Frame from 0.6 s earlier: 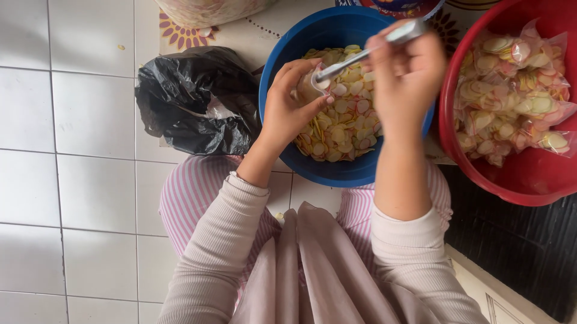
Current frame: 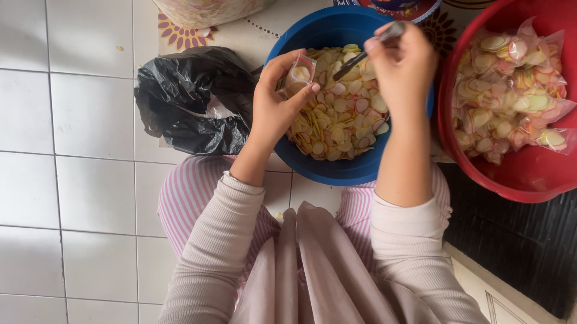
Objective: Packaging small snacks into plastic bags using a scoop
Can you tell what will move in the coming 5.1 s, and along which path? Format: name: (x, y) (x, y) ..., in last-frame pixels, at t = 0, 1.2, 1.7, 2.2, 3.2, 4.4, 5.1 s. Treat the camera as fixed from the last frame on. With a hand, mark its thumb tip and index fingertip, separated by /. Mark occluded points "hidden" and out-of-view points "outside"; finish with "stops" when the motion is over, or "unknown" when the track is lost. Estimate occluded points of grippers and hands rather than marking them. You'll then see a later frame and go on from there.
metal tongs: (365, 53) (343, 57) (336, 61) (326, 71) (369, 73) (408, 49) (360, 67)
small clear zip bag of snacks: (299, 76) (299, 77) (298, 77) (299, 78) (321, 99) (306, 88) (313, 96)
left hand: (317, 85)/(305, 56) (314, 87)/(303, 58) (314, 88)/(302, 58) (314, 89)/(302, 59) (328, 114)/(335, 83) (287, 73)/(326, 79) (312, 96)/(330, 88)
right hand: (370, 43)/(376, 36) (346, 60)/(343, 50) (329, 65)/(329, 62) (322, 75)/(317, 71) (369, 75)/(375, 62) (433, 40)/(446, 31) (357, 63)/(367, 56)

